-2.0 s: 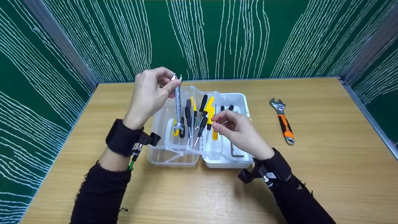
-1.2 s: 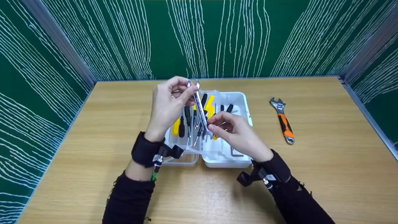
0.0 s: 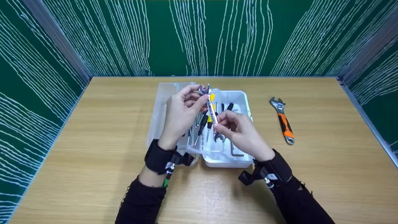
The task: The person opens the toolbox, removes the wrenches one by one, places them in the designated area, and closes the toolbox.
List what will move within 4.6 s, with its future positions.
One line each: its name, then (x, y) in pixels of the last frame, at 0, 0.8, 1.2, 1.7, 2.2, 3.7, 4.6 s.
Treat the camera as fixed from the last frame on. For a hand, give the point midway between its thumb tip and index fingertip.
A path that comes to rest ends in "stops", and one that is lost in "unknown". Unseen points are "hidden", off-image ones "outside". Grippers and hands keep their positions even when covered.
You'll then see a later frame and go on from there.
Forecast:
silver open-ended wrench: (212, 113) (215, 110) (225, 106) (248, 104) (265, 106) (299, 116) (297, 119)
left hand: (214, 92) (218, 96) (217, 97) (207, 100) (196, 101) unknown
right hand: (222, 125) (225, 122) (234, 118) (256, 115) (273, 114) (306, 122) (307, 125)

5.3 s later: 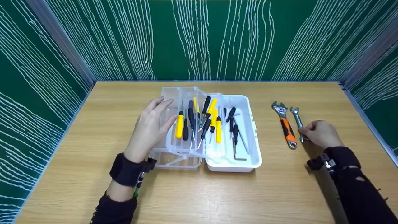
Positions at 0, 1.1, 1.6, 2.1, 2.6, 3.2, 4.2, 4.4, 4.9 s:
left hand: (183, 107) (171, 107) (155, 119) (158, 139) (164, 149) (163, 147) (161, 136) (163, 132) (168, 123)
right hand: (310, 131) (294, 117) (268, 119) (261, 123) stops

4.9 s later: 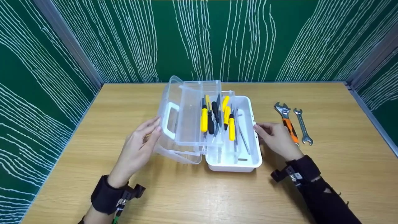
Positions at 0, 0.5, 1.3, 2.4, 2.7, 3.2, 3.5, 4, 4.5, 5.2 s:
white plastic toolbox with clear hinged lid: (210, 126) (214, 125) (221, 124) (227, 124) (229, 124) (230, 125) (232, 126) (233, 127) stops
left hand: (169, 123) (177, 121) (208, 125) (239, 130) (249, 133) (261, 138) (266, 141) (271, 146) (272, 152) (244, 120)

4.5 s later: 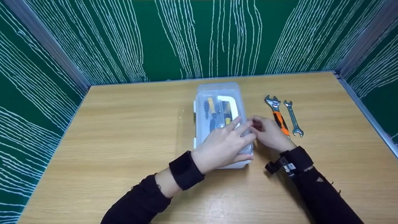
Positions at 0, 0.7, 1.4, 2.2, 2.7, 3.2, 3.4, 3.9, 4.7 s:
left hand: (263, 146) (233, 115) (212, 109) stops
right hand: (254, 124) (253, 121) (254, 117) (255, 118) (262, 107) (258, 109) (257, 110) (256, 111) (256, 115)

